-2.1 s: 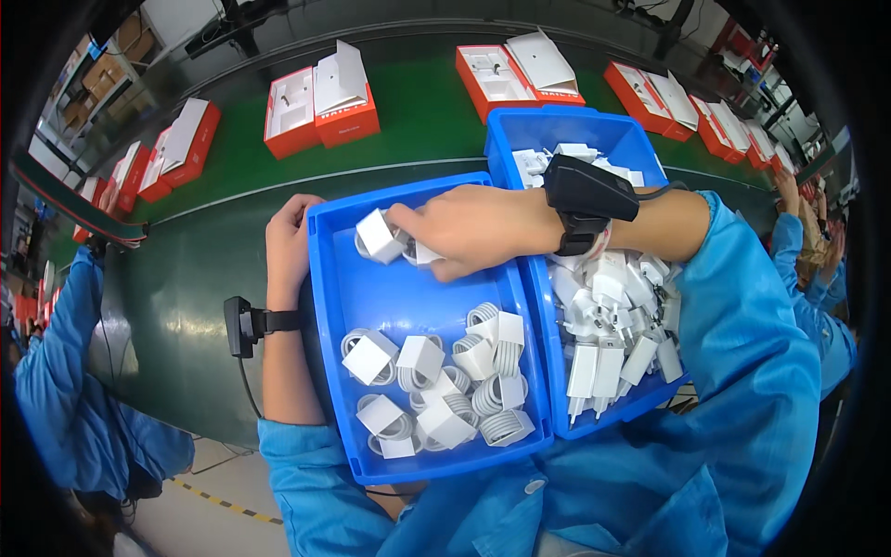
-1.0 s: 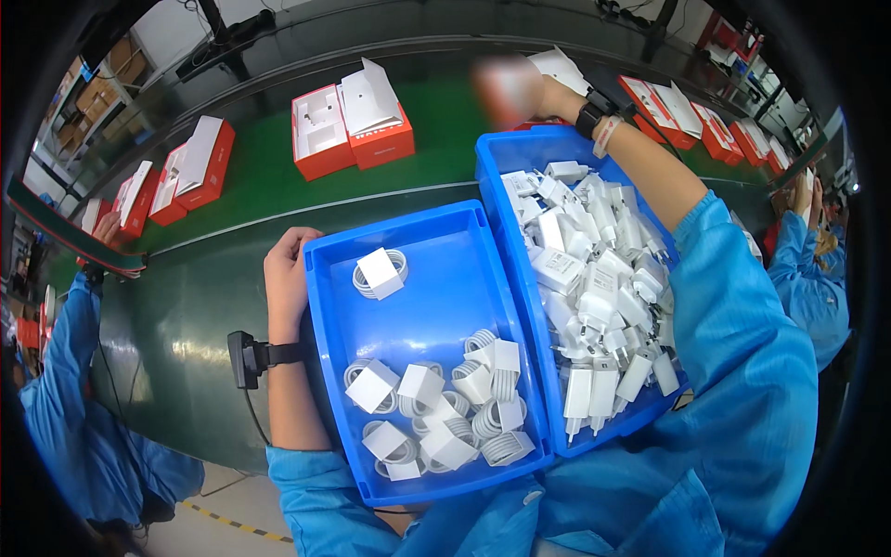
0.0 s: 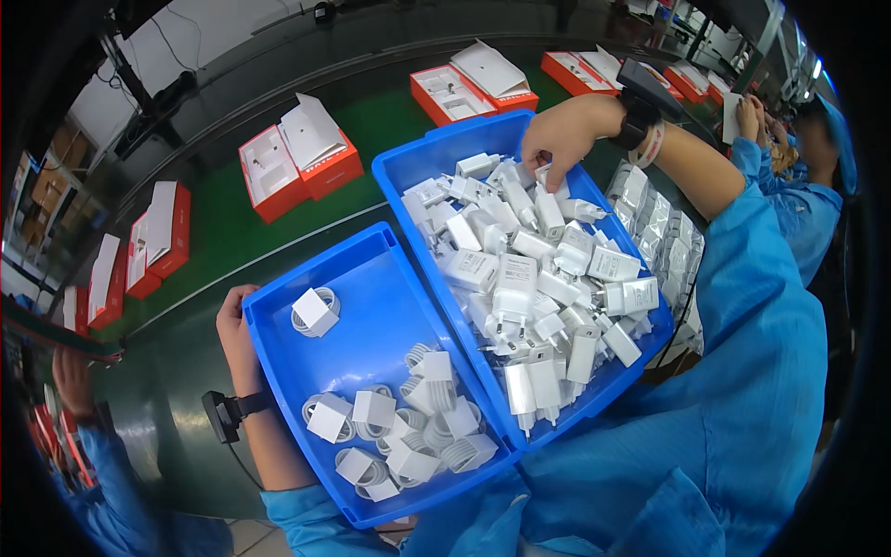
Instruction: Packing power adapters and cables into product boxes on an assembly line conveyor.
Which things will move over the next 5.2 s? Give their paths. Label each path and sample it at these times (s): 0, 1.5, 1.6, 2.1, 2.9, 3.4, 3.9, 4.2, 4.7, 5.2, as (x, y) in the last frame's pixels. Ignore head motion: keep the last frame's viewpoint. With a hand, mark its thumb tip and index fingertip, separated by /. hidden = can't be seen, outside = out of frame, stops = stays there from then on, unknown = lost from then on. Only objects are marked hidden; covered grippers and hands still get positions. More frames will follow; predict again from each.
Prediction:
white power adapter: (548, 178) (307, 107) (305, 107) (330, 119) hidden hidden hidden hidden hidden hidden
coiled white cable with paper sleeve: (315, 312) (315, 312) (315, 312) (315, 312) (314, 317) (360, 206) (405, 120) (442, 108) (455, 111) (478, 109)
left hand: (255, 294)/(260, 296) (254, 292)/(262, 293) (255, 289)/(263, 290) (257, 288)/(267, 291) (256, 289)/(262, 288) (228, 304)/(246, 297) (271, 282)/(280, 285) stops
right hand: (557, 191)/(545, 173) (296, 114)/(308, 92) (294, 113)/(305, 92) (324, 127)/(328, 111) (334, 327)/(317, 320) (283, 344)/(276, 335) (408, 133)/(408, 114) (448, 114)/(450, 106) (457, 112)/(455, 100) (483, 116)/(480, 111)

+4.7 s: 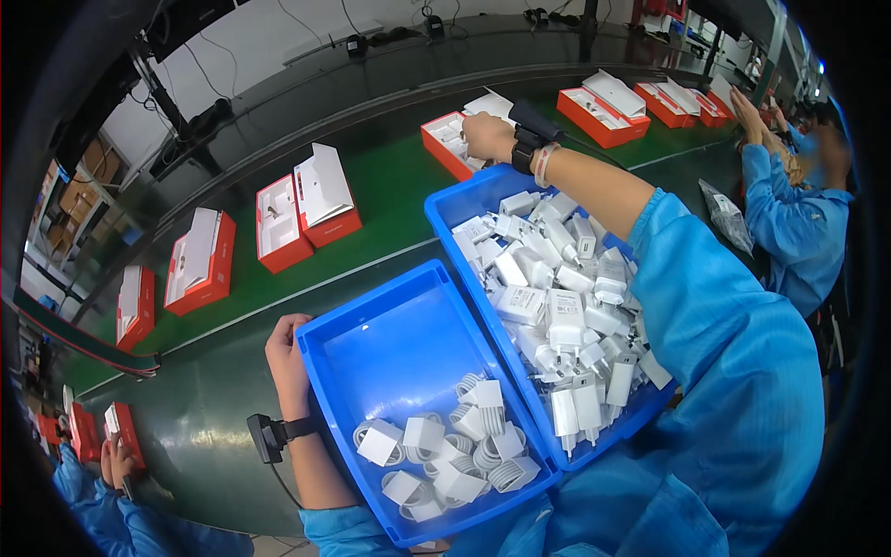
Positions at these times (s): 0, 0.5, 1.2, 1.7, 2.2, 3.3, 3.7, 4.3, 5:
coiled white cable with paper sleeve: (473, 150) (494, 148) hidden hidden hidden hidden hidden hidden hidden
white power adapter: hidden hidden (559, 221) (538, 194) (422, 186) (377, 161) hidden hidden hidden
coiled white cable with paper sleeve: (471, 422) (471, 422) (471, 422) (471, 422) (471, 422) (471, 422) (471, 422) (469, 420) (461, 236)
right hand: (475, 151)/(473, 139) (499, 154)/(496, 150) (598, 252)/(576, 230) (539, 213)/(548, 185) (421, 174)/(420, 185) (372, 167)/(380, 155) (368, 295)/(367, 288) (529, 417)/(501, 396) (478, 375)/(460, 357)

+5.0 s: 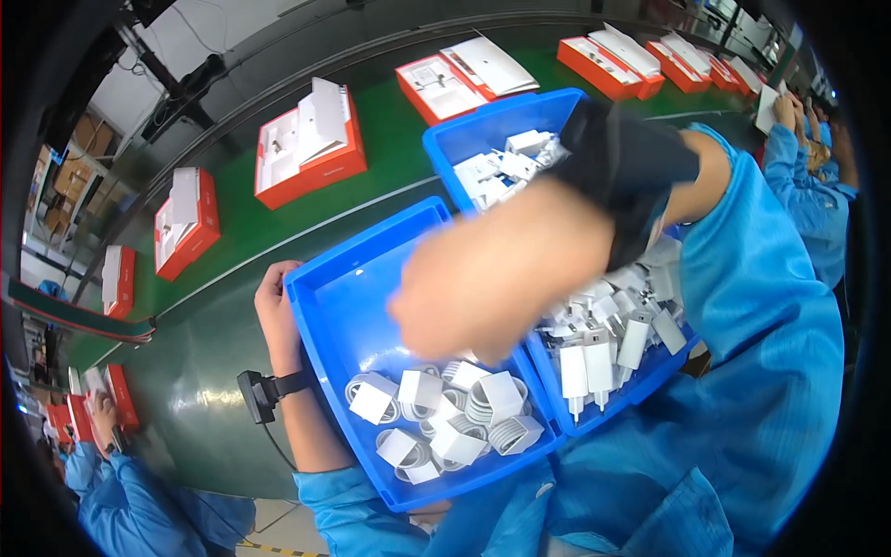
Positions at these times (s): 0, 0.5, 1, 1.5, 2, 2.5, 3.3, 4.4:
coiled white cable with paper sleeve: (476, 170) (472, 95) (502, 89) hidden hidden hidden hidden hidden
white power adapter: hidden hidden hidden hidden (534, 168) (520, 164) (386, 82) hidden
right hand: (486, 327)/(467, 306) (488, 103)/(479, 87) (515, 100)/(503, 93) (623, 177)/(601, 162) (545, 175)/(517, 160) (526, 166)/(513, 144) (394, 86)/(369, 63) (469, 324)/(457, 309)

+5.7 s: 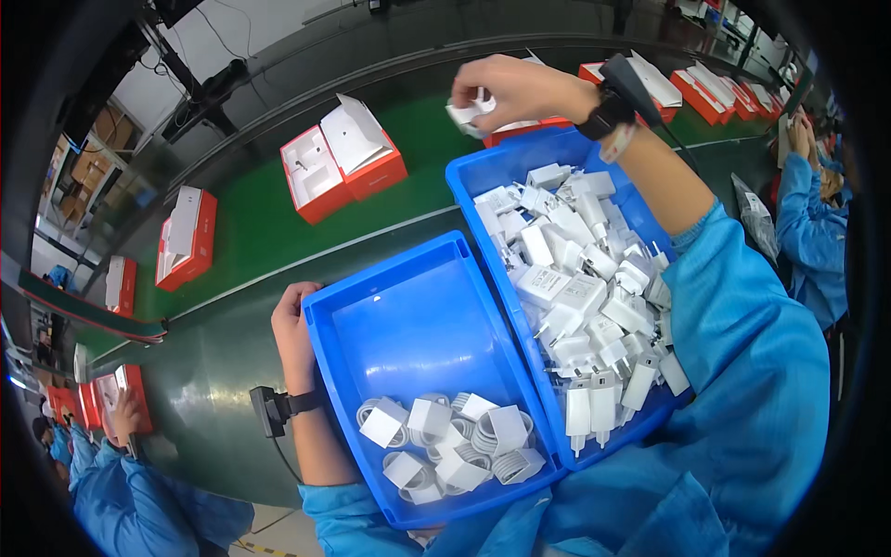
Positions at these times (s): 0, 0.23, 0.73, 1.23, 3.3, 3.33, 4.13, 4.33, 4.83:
coiled white cable with paper sleeve: (471, 114) (507, 102) (525, 115) hidden hidden hidden hidden hidden hidden
coiled white cable with paper sleeve: (503, 429) (503, 429) (503, 429) (503, 429) (503, 429) (503, 429) (454, 104) (463, 104) (476, 102)
right hand: (470, 142)/(452, 116) (513, 113)/(504, 97) (524, 126)/(522, 116) (600, 188)/(572, 178) (425, 369)/(406, 357) (442, 392)/(421, 377) (462, 93)/(441, 88) (469, 96)/(451, 93) (478, 112)/(470, 94)

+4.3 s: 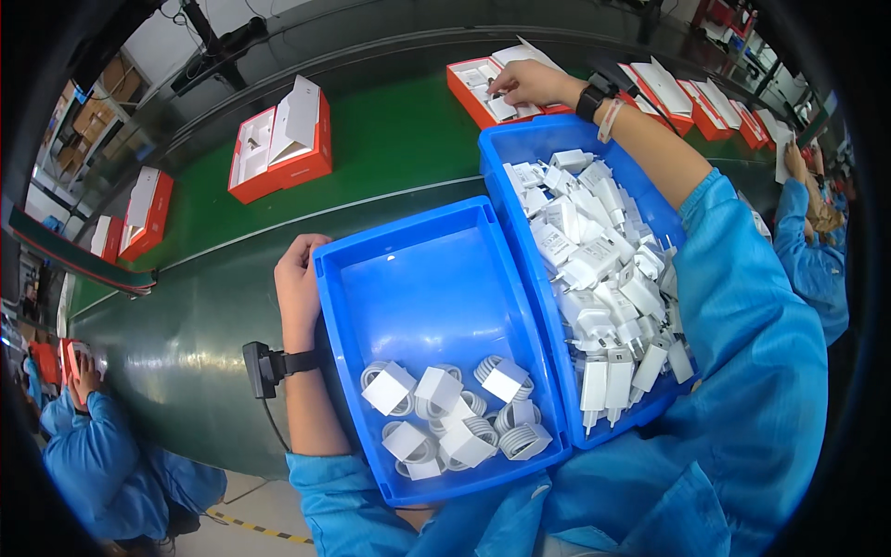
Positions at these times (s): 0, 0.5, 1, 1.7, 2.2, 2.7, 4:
coiled white cable with paper sleeve: (503, 106) (515, 106) (529, 100) hidden hidden hidden hidden
white power adapter: hidden hidden hidden (598, 160) (592, 143) (588, 143) (378, 68)
right hand: (508, 100)/(492, 95) (514, 116)/(508, 99) (527, 114)/(522, 105) (593, 185)/(595, 158) (584, 154)/(584, 145) (586, 169)/(580, 141) (365, 70)/(375, 48)

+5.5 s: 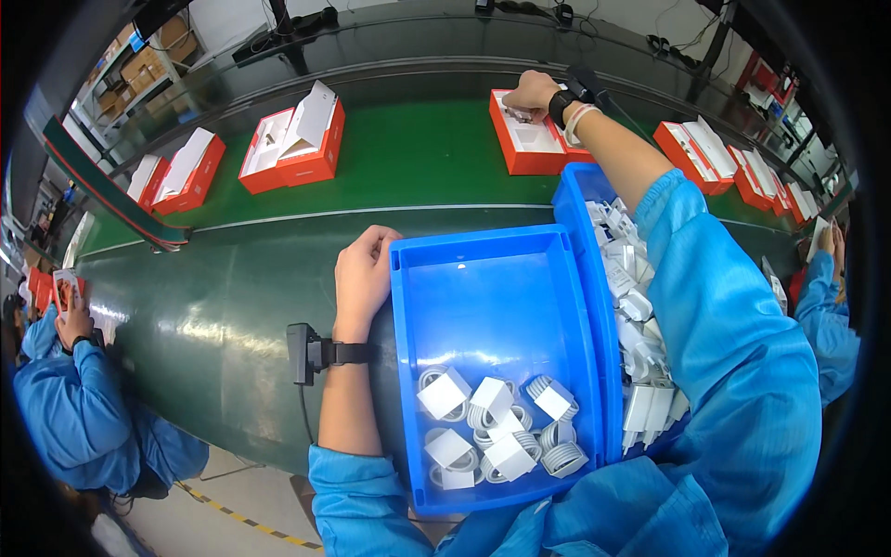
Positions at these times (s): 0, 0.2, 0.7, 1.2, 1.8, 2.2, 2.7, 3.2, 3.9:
coiled white cable with paper sleeve: (490, 401) (490, 401) (490, 401) (489, 400) (586, 124) (597, 147) (601, 147) (613, 147) hidden
left hand: (394, 237)/(398, 240) (394, 236)/(398, 239) (392, 240)/(397, 241) (390, 236)/(392, 237) (385, 238)/(390, 241) (383, 238)/(389, 243) stops
right hand: (508, 101)/(528, 105) (516, 97)/(532, 102) (542, 112)/(548, 109) (509, 394)/(486, 362) (576, 117)/(587, 128) (597, 142)/(609, 148) (604, 152)/(601, 143) (611, 162)/(607, 159) (662, 250)/(642, 233)

